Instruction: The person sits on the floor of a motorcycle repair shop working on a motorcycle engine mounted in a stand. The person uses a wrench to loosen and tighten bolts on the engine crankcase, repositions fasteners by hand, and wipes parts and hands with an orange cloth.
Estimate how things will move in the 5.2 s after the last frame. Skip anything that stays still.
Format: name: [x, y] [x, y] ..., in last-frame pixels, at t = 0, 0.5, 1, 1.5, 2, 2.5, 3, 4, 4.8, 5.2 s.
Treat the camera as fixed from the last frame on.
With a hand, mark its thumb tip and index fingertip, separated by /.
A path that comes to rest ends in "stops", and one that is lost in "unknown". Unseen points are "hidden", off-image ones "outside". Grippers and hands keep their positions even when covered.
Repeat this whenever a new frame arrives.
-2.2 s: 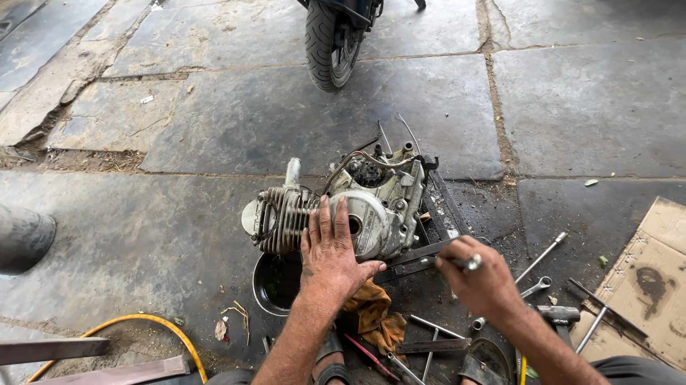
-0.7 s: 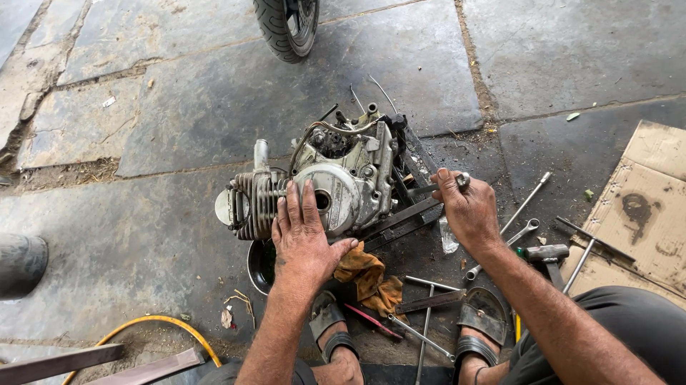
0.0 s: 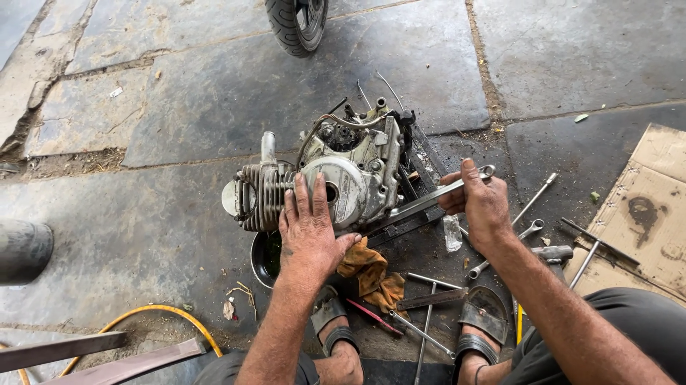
long silver ring wrench: [434, 198] [449, 191] [457, 177] [465, 175] [459, 179] [439, 188] [439, 187] [432, 197] [456, 180] [460, 181]
right hand: [472, 163]/[446, 184] [463, 177]/[454, 190] [486, 164]/[471, 172] [490, 165]/[474, 170] [495, 166]/[468, 176] [463, 183]/[457, 190] [460, 181]/[452, 189] [436, 203]/[430, 201] [473, 162]/[449, 173] [449, 168]/[438, 172]

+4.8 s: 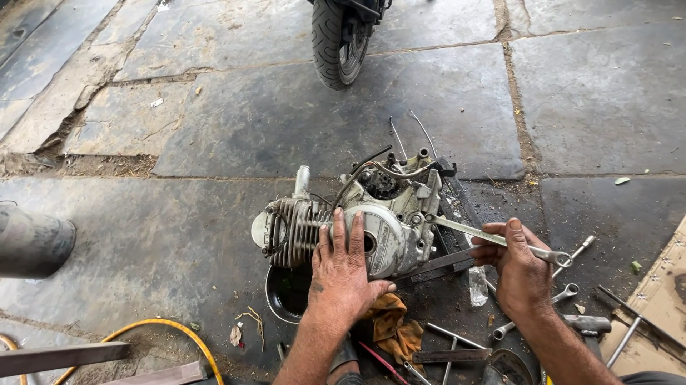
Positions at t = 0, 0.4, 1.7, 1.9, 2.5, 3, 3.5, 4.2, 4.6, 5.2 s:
long silver ring wrench: [495, 240] [500, 241] [493, 277] [470, 297] [456, 314] [461, 299] [434, 285] [429, 254] [418, 261] [423, 265]
engine wiring lead with connectors: [375, 166] [375, 166] [375, 166] [375, 166] [394, 160] [361, 266] [382, 284] [390, 287] [384, 280] [391, 289]
left hand: [394, 291]/[356, 215] [395, 291]/[357, 215] [393, 293]/[362, 219] [366, 232]/[344, 194] [388, 155]/[383, 155] [330, 231]/[342, 222] [390, 282]/[392, 269] [404, 297]/[400, 277] [386, 294]/[371, 284] [396, 302]/[384, 290]
right hand: [517, 224]/[488, 231] [489, 226]/[476, 228] [468, 262]/[475, 285] [448, 281]/[465, 293] [437, 307]/[453, 309] [445, 300]/[440, 295] [413, 302]/[407, 268] [413, 273]/[401, 262] [404, 290]/[398, 278] [401, 298]/[392, 282]

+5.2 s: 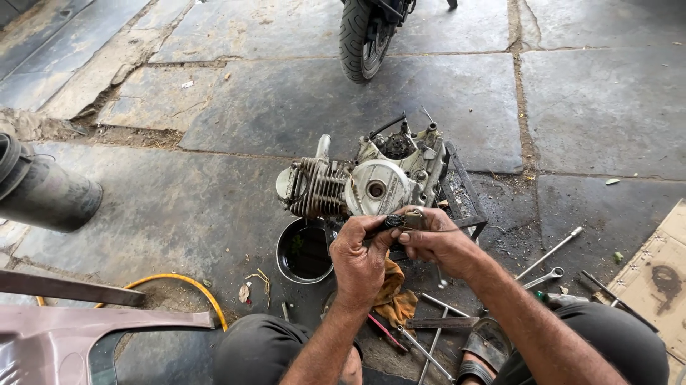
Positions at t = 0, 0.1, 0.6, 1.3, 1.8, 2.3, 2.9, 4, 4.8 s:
long silver ring wrench: [422, 211] [423, 212] [470, 237] [485, 198] [467, 205] [465, 248] [513, 229] [483, 228] [499, 211]
engine wiring lead with connectors: [394, 221] [396, 222] [386, 219] [405, 230] [412, 234] [412, 225] [411, 227] [428, 231] [415, 215]
left hand: [397, 231]/[389, 222] [399, 231]/[389, 221] [398, 222]/[393, 214] [403, 239]/[401, 218] [406, 245]/[408, 230] [401, 235]/[403, 219] [398, 236]/[395, 202] [423, 247]/[427, 231] [394, 219]/[396, 208]
right hand: [401, 235]/[394, 225] [402, 235]/[399, 230] [439, 228]/[423, 236] [460, 194]/[466, 194] [444, 211]/[444, 220] [428, 236]/[427, 233] [491, 201]/[489, 190] [453, 228]/[451, 225] [478, 214]/[475, 214]

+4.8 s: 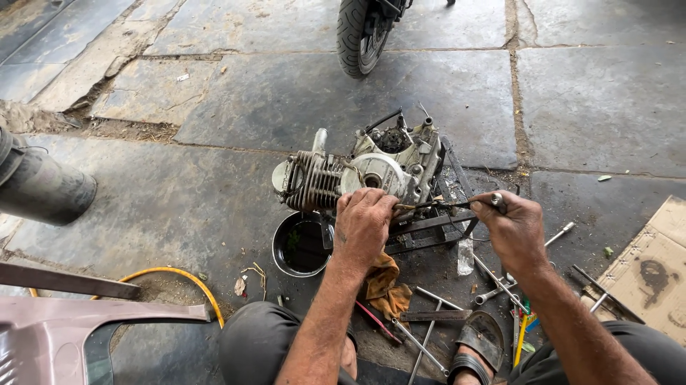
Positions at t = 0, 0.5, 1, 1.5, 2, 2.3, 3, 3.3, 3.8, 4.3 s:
long silver ring wrench: [497, 203] [489, 223] [478, 267] [471, 263] [465, 266] [447, 262] [477, 253] [485, 242] [470, 235] [447, 215]
engine wiring lead with connectors: [413, 206] [414, 212] [423, 211] [425, 215] [421, 220] [416, 224] [413, 222] [410, 226] [411, 232] [412, 225]
left hand: [392, 211]/[395, 200] [399, 216]/[397, 204] [417, 218]/[415, 203] [417, 221]/[416, 216] [421, 229]/[415, 219] [409, 231]/[412, 220] [413, 231]/[411, 225] [409, 233]/[410, 226] [407, 240]/[408, 234] [410, 234]/[413, 221]
right hand: [476, 206]/[473, 206] [466, 220]/[463, 216] [445, 245]/[437, 238] [442, 245]/[429, 230] [432, 248]/[425, 237] [427, 253]/[422, 244] [430, 232]/[425, 220] [430, 244]/[422, 218] [420, 239]/[423, 225] [433, 217]/[424, 225]

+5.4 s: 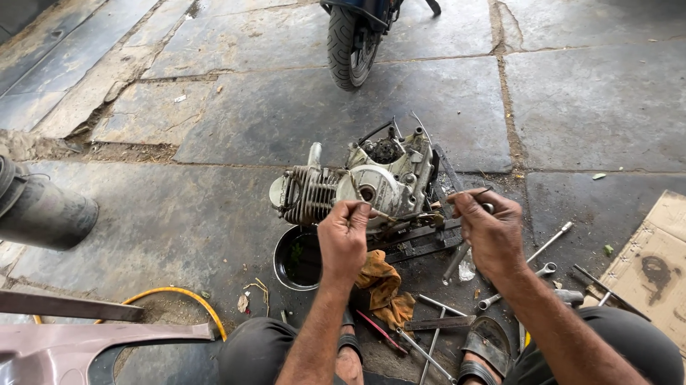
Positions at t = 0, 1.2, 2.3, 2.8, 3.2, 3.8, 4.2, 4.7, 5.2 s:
long silver ring wrench: [467, 242] [484, 251] [452, 235] [468, 280] [483, 322] stops
engine wiring lead with connectors: [394, 219] [401, 226] [399, 224] [397, 232] [383, 175] stops
orange cloth: [384, 291] [384, 291] [384, 291] [384, 291] [384, 291] [384, 291] [365, 238] [524, 337] outside
left hand: [365, 207]/[371, 210] [386, 226]/[387, 215] [375, 223]/[378, 215] [374, 234]/[383, 196] [344, 219]/[340, 173] [332, 223]/[279, 189] [348, 226]/[300, 191] [432, 270]/[421, 240] [438, 266]/[448, 243]
right hand: [462, 201]/[455, 202] [445, 227]/[431, 204] [438, 230]/[441, 232] [460, 271]/[447, 244] [440, 329]/[432, 326] [386, 296]/[401, 262] [390, 282]/[390, 276] [451, 249]/[434, 232] [453, 240]/[445, 215]

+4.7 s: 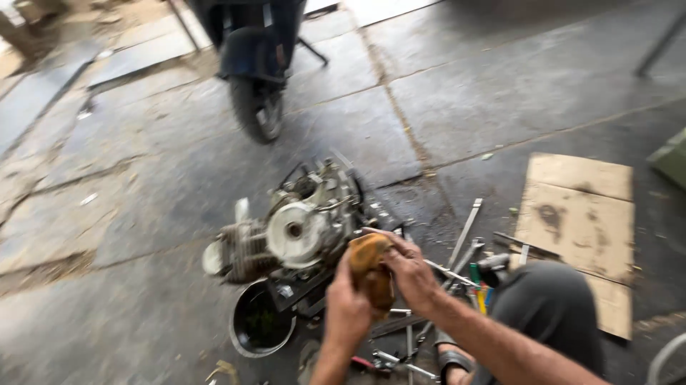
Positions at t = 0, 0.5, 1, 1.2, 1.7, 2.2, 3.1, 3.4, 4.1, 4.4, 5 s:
engine wiring lead with connectors: [305, 203] [305, 203] [305, 203] [305, 203] [305, 203] [312, 191] [318, 198] [337, 214] [329, 193] [317, 176] [319, 181]
orange cloth: [371, 269] [374, 240] [371, 232] [421, 224] [369, 252] [429, 197] [348, 200] [355, 192] [422, 196] [385, 210] [399, 162]
left hand: [369, 268]/[356, 245] [371, 262]/[381, 241] [365, 245]/[381, 229] [376, 263]/[409, 247] [337, 234]/[349, 220] [335, 219]/[332, 196] [316, 208]/[320, 214] [327, 215]/[327, 217] [316, 208]/[317, 206] [307, 197]/[309, 193] [310, 201]/[311, 199]
right hand: [381, 244]/[365, 235] [382, 237]/[373, 217] [374, 251]/[362, 231] [417, 201]/[409, 188] [366, 277]/[359, 261] [443, 188]/[440, 166] [346, 198]/[354, 199] [361, 202]/[369, 204] [465, 150]/[440, 159] [427, 198]/[401, 199] [450, 154]/[406, 151]

